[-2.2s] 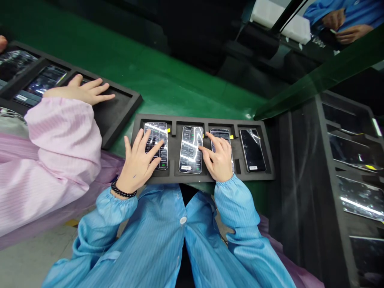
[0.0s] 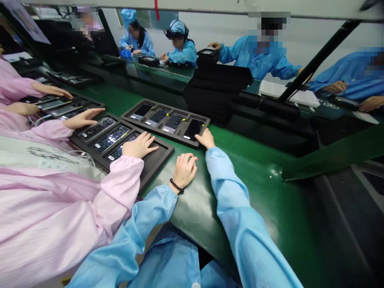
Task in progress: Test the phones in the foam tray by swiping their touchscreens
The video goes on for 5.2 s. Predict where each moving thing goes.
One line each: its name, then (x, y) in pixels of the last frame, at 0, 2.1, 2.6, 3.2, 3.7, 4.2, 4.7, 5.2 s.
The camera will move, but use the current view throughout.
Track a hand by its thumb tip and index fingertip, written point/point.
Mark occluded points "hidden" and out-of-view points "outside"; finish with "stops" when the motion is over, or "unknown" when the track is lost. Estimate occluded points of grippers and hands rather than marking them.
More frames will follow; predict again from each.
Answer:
black foam tray with four phones: (166, 121) (175, 136) (175, 136) (175, 136) hidden hidden hidden hidden
black foam tray with four phones: hidden outside (225, 222) (209, 232) stops
left hand: (193, 163)/(197, 161) outside (211, 264)/(240, 253) (243, 214)/(247, 184) (245, 209)/(248, 184) (236, 200)/(228, 184) (205, 263)/(224, 254) (223, 249)/(233, 229)

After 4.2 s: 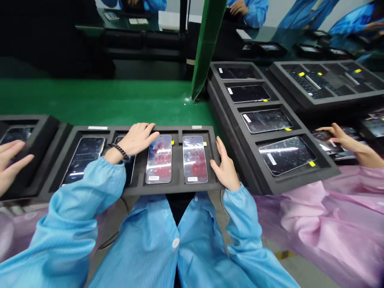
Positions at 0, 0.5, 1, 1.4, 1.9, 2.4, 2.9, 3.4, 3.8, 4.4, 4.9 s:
left hand: (157, 132)/(154, 126) (140, 187)/(154, 172) (150, 169)/(156, 152) (149, 177)/(157, 164) (151, 161)/(159, 149) (154, 162)/(158, 147) (143, 178)/(143, 155) (148, 167)/(146, 146) stops
right hand: (212, 160)/(218, 137) (204, 177)/(196, 168) (208, 173)/(206, 156) (202, 167)/(198, 169) (205, 159)/(198, 154) (202, 161)/(198, 150) (206, 179)/(210, 161) (190, 156)/(187, 146) (202, 157)/(201, 147) (190, 172)/(186, 163) (206, 176)/(201, 168)

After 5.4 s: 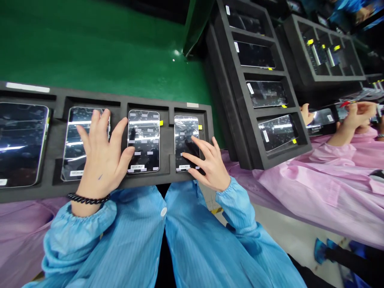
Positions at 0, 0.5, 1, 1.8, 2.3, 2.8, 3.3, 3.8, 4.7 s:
left hand: (133, 145)/(126, 119) (134, 147)/(127, 119) (133, 148)/(126, 119) (127, 143)/(121, 118) (88, 152)/(86, 127) (88, 152)/(91, 129) (86, 152)/(93, 131) (87, 152)/(96, 132) (85, 152)/(96, 133)
right hand: (189, 169)/(183, 156) (200, 180)/(191, 171) (189, 181)/(179, 171) (192, 132)/(185, 119) (138, 124)/(133, 113) (159, 127)/(155, 116) (139, 141)/(134, 132) (159, 151)/(154, 142) (142, 182)/(136, 171)

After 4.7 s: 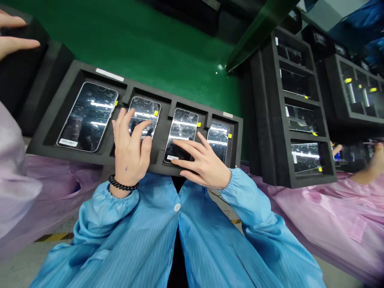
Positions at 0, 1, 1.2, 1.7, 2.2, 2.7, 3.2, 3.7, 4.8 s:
left hand: (147, 137)/(153, 123) (190, 115)/(189, 97) (185, 109)/(184, 91) (187, 111)/(182, 95) (189, 112)/(183, 95) (190, 114)/(183, 94) (186, 111)/(182, 94) stops
right hand: (179, 173)/(172, 162) (223, 131)/(217, 127) (216, 132)/(211, 127) (237, 135)/(230, 133) (232, 151)/(225, 146) (247, 167)/(230, 162) (214, 134)/(210, 128) (209, 177)/(204, 173) (213, 170)/(209, 154)

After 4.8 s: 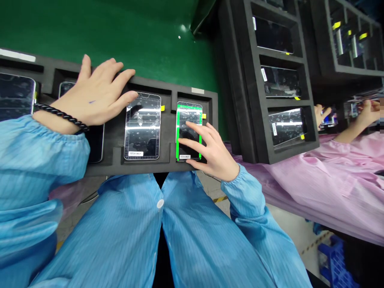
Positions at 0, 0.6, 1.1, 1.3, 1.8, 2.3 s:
right hand: (187, 157)/(178, 140) (187, 153)/(179, 134) (184, 163)/(179, 158) (183, 160)/(179, 155) (182, 159)/(179, 154) (191, 159)/(186, 154)

